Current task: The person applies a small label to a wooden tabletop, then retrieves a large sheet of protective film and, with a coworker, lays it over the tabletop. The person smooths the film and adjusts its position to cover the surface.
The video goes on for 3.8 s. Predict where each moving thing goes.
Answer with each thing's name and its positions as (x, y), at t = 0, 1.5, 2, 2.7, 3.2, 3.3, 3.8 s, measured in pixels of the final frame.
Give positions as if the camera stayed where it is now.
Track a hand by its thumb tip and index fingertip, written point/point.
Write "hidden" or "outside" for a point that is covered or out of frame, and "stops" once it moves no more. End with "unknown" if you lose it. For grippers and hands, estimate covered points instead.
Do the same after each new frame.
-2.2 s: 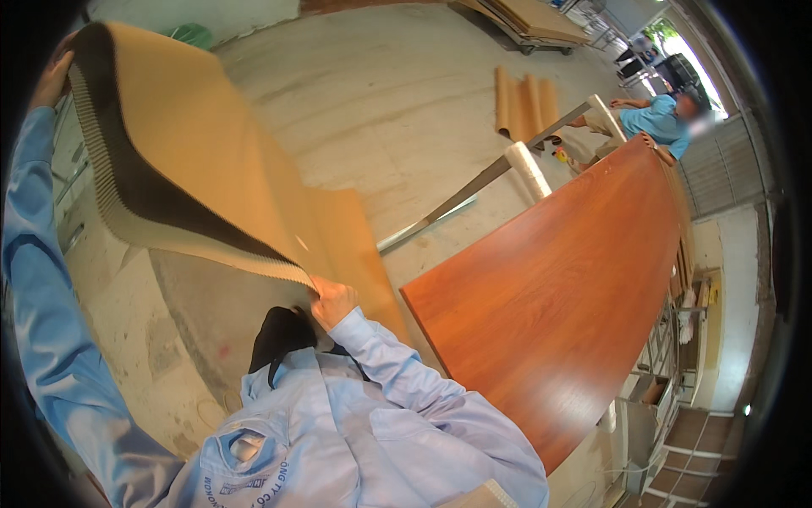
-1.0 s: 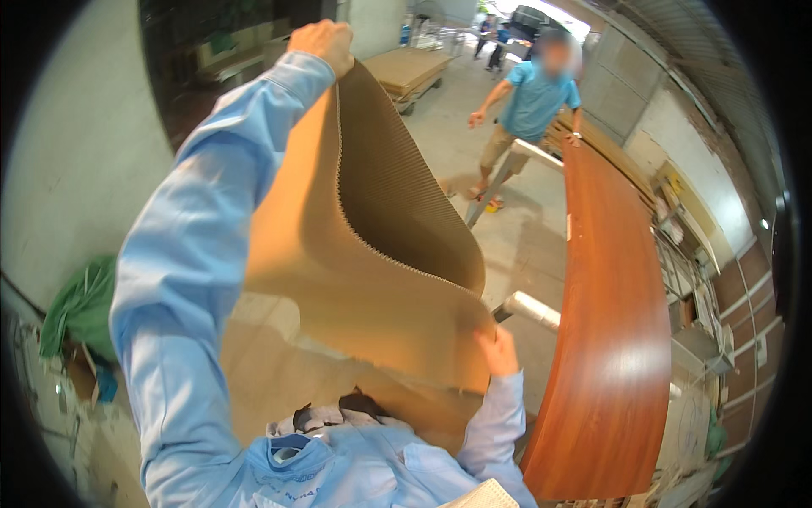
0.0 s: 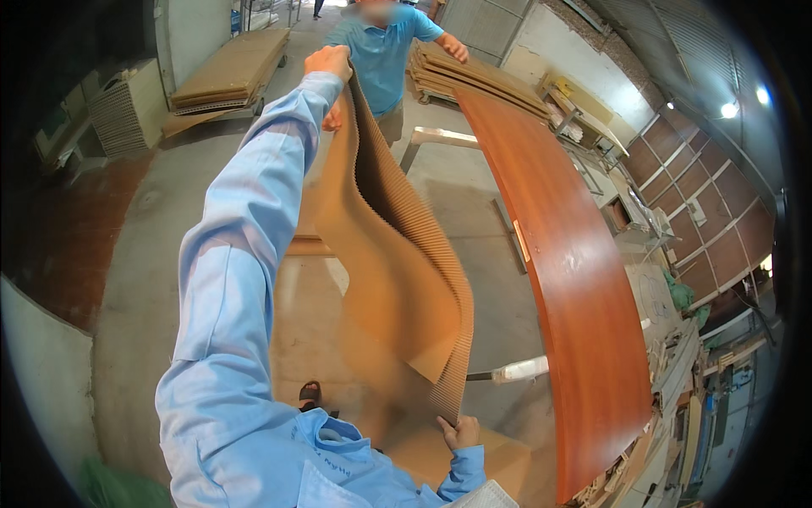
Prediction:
large corrugated cardboard sheet: (387, 267) (343, 239) (353, 279) (343, 334) (439, 381) (457, 399) (522, 434)
left hand: (349, 62)/(347, 56) (350, 322)/(366, 313) (317, 217)/(330, 207) (256, 439)/(287, 428) (277, 474)/(289, 441) (256, 495)/(258, 462) outside
right hand: (437, 420)/(444, 419) (344, 254)/(334, 263) (403, 386)/(412, 376) (361, 383)/(351, 376) (600, 384)/(576, 382) (613, 385)/(591, 386) (593, 394)/(582, 391)

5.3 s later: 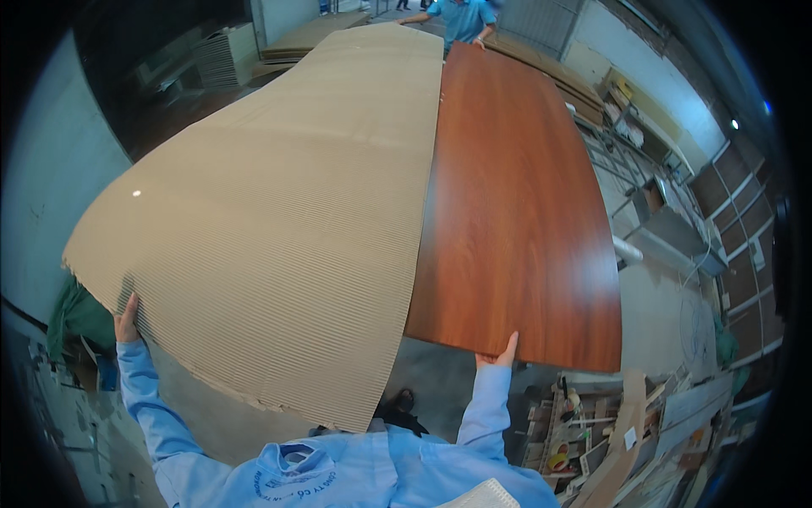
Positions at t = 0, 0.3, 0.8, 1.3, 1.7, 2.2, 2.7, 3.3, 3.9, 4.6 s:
large corrugated cardboard sheet: (311, 184) (296, 193) (314, 209) (327, 204) (319, 195) (297, 201) (314, 229) (371, 273) (374, 298) (377, 264)
reddish-brown wooden tabletop panel: (518, 184) (511, 184) (518, 182) (520, 175) (521, 171) (499, 174) (505, 181) (500, 208) (496, 219) (489, 211)
left hand: (132, 298)/(135, 290) (117, 314)/(119, 303) (121, 308)/(122, 297) (133, 309)/(135, 302) (132, 304)/(136, 298) (138, 313)/(141, 307) (194, 350)/(195, 337) (454, 424)/(453, 416) (460, 436)/(458, 423) (454, 437)/(450, 424)
right hand: (520, 332)/(501, 332) (532, 334)/(512, 337) (541, 331)/(518, 336) (540, 337)/(517, 335) (507, 333)/(487, 331) (533, 330)/(511, 336) (549, 320)/(527, 322) (527, 320)/(507, 328) (518, 327)/(500, 333) (517, 332)/(496, 338)

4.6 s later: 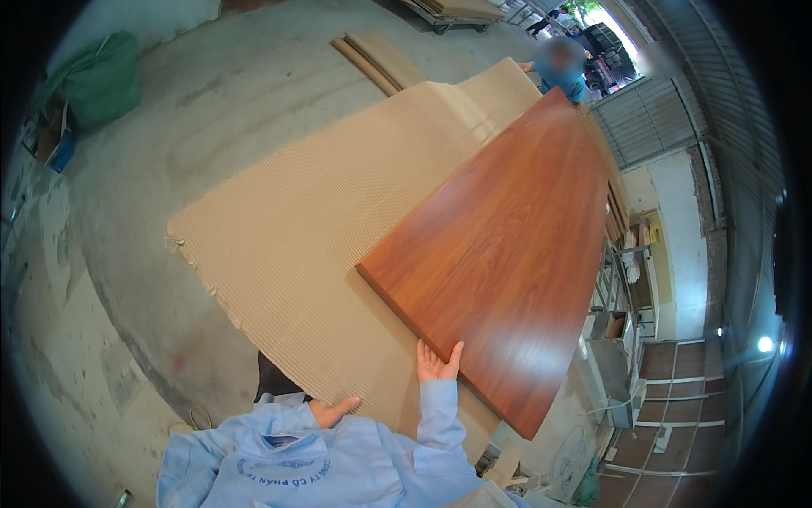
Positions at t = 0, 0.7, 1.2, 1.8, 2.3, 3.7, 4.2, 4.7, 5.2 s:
large corrugated cardboard sheet: (387, 203) (393, 194) (390, 201) (382, 209) (384, 202) (379, 215) (369, 222) (366, 223) (378, 212)
reddish-brown wooden tabletop panel: (514, 229) (518, 232) (528, 240) (528, 240) (529, 240) (515, 235) (513, 238) (512, 233) (514, 229)
left hand: (354, 403)/(356, 389) (345, 388)/(344, 369) (332, 375)/(336, 365) (313, 359)/(318, 359) (314, 364)/(320, 362) (319, 385)/(326, 385) (323, 385)/(331, 385) stops
right hand: (464, 343)/(439, 338) (460, 344)/(432, 339) (348, 416)/(353, 381) (386, 392)/(388, 372) (465, 341)/(445, 334) (471, 344)/(454, 344) (474, 344)/(459, 340) (474, 347)/(462, 344) (469, 347)/(451, 346)

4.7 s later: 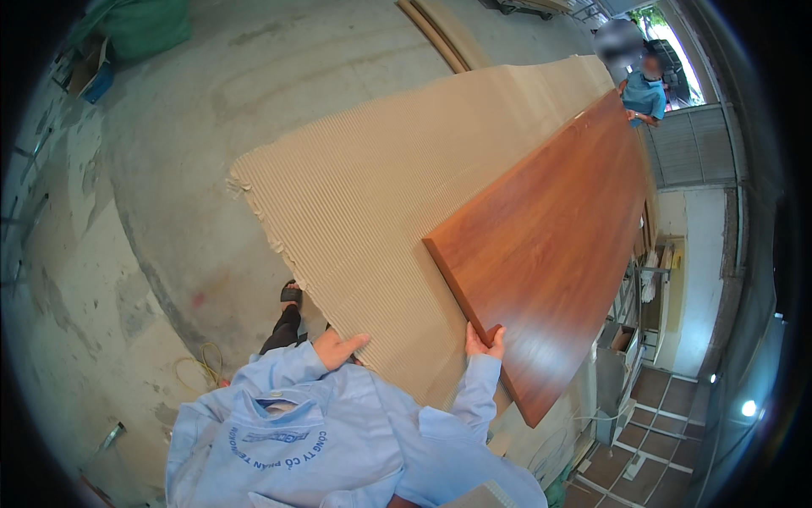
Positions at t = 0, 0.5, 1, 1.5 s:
large corrugated cardboard sheet: (438, 190) (452, 183) (459, 176) (507, 151)
reddish-brown wooden tabletop panel: (565, 229) (567, 225) (605, 255) (605, 255)
left hand: (367, 337)/(373, 335) (372, 340)/(377, 337) (377, 336)/(383, 331) (517, 251)/(504, 268)
right hand: (506, 326)/(495, 321) (502, 326)/(485, 321) (409, 348)/(427, 319) (524, 320)/(523, 309)

